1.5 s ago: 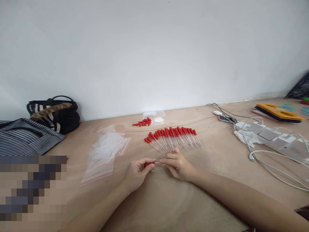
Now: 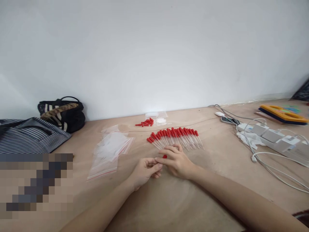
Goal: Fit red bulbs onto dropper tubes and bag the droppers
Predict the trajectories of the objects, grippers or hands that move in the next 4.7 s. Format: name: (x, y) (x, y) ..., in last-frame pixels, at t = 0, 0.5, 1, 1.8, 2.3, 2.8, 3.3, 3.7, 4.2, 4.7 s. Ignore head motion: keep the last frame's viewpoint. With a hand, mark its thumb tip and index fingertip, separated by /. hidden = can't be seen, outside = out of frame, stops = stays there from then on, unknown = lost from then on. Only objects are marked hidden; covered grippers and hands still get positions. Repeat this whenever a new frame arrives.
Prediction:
clear dropper with red bulb: (161, 162) (168, 157) (169, 153) (172, 149) (172, 151) (171, 153) (172, 153) (176, 156) stops
clear zip bag with red seal line: (104, 164) (104, 164) (103, 161) (139, 167) (136, 171) (133, 170) (140, 169) stops
left hand: (164, 165)/(162, 168) (129, 145)/(128, 144) (115, 145)/(117, 148) (140, 169)/(141, 161) (127, 184)/(138, 175) (121, 186)/(136, 174) (154, 177)/(154, 163) (160, 182)/(156, 154) (161, 180)/(156, 154) (161, 179)/(157, 155)
right hand: (166, 161)/(155, 159) (174, 158)/(168, 157) (176, 153)/(170, 152) (178, 150)/(174, 148) (177, 152)/(173, 151) (175, 155)/(172, 154) (178, 154)/(173, 153) (182, 160)/(177, 159) (180, 161)/(176, 161) (182, 160)/(178, 160)

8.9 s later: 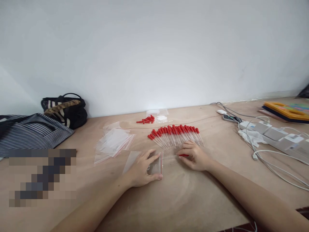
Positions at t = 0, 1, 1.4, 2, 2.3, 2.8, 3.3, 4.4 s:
clear dropper with red bulb: (175, 156) (161, 161) (160, 163) (151, 168) stops
clear zip bag with red seal line: (143, 164) (145, 164) (148, 163) (149, 164) (149, 164) (149, 165) (150, 164) (152, 166)
clear dropper with red bulb: hidden hidden hidden hidden (161, 138) (160, 131) (176, 146) (151, 168)
left hand: (162, 178)/(162, 154) (158, 169)/(158, 155) (149, 172)/(153, 160) (152, 172)/(155, 161) (149, 172)/(154, 162) (148, 173)/(153, 163) (148, 172)/(153, 162) (153, 178)/(155, 162)
right hand: (181, 157)/(177, 157) (168, 164)/(167, 159) (169, 160)/(168, 161) (165, 155)/(166, 155) (158, 134)/(159, 132) (161, 127)/(160, 122) (180, 140)/(182, 136) (161, 166)/(168, 162)

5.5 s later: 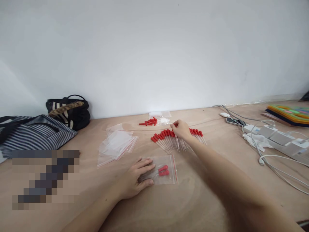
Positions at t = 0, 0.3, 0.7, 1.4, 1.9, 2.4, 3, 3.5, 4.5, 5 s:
clear dropper with red bulb: (177, 137) (186, 149) (181, 162) (168, 174) (160, 173) stops
clear dropper with red bulb: hidden hidden hidden hidden hidden hidden (191, 139) (179, 150) (185, 152) (167, 157)
right hand: (173, 125)/(173, 126) (188, 135)/(188, 135) (188, 149)/(187, 150) (178, 174)/(176, 175) (170, 173)/(173, 172) (176, 128)/(178, 128) (187, 126)/(188, 130) (186, 144)/(186, 147) (195, 147)/(195, 147) (174, 154)/(173, 154)

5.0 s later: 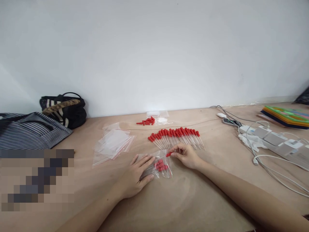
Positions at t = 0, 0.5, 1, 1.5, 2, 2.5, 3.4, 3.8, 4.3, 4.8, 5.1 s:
clear dropper with red bulb: (163, 157) (156, 161) (155, 162) (156, 163) (153, 161) stops
clear dropper with red bulb: hidden hidden hidden hidden hidden hidden (185, 141) (172, 161) (183, 153) (180, 154) (177, 159)
right hand: (171, 154)/(170, 154) (162, 158)/(162, 155) (160, 160)/(156, 157) (173, 159)/(171, 160) (168, 161)/(166, 163) (169, 159)/(165, 158) (184, 136)/(182, 127) (170, 154)/(170, 148) (179, 149)/(178, 137) (180, 148)/(184, 141) (178, 154)/(179, 153)

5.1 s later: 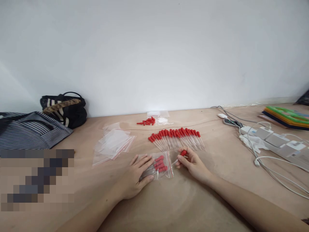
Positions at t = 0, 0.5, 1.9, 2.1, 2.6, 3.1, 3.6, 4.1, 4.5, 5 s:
clear zip bag with red seal line: hidden hidden (151, 167) (151, 167) (148, 157) (148, 154) (148, 152) stops
clear dropper with red bulb: (177, 160) (174, 161) (154, 171) hidden hidden hidden hidden hidden hidden hidden
right hand: (179, 155)/(179, 153) (174, 160)/(178, 160) (163, 173)/(165, 170) (166, 170)/(168, 165) (163, 165)/(165, 168) (158, 162)/(156, 161) (159, 162)/(156, 161) (159, 160)/(157, 159) (148, 163)/(151, 158) (148, 161)/(151, 160)

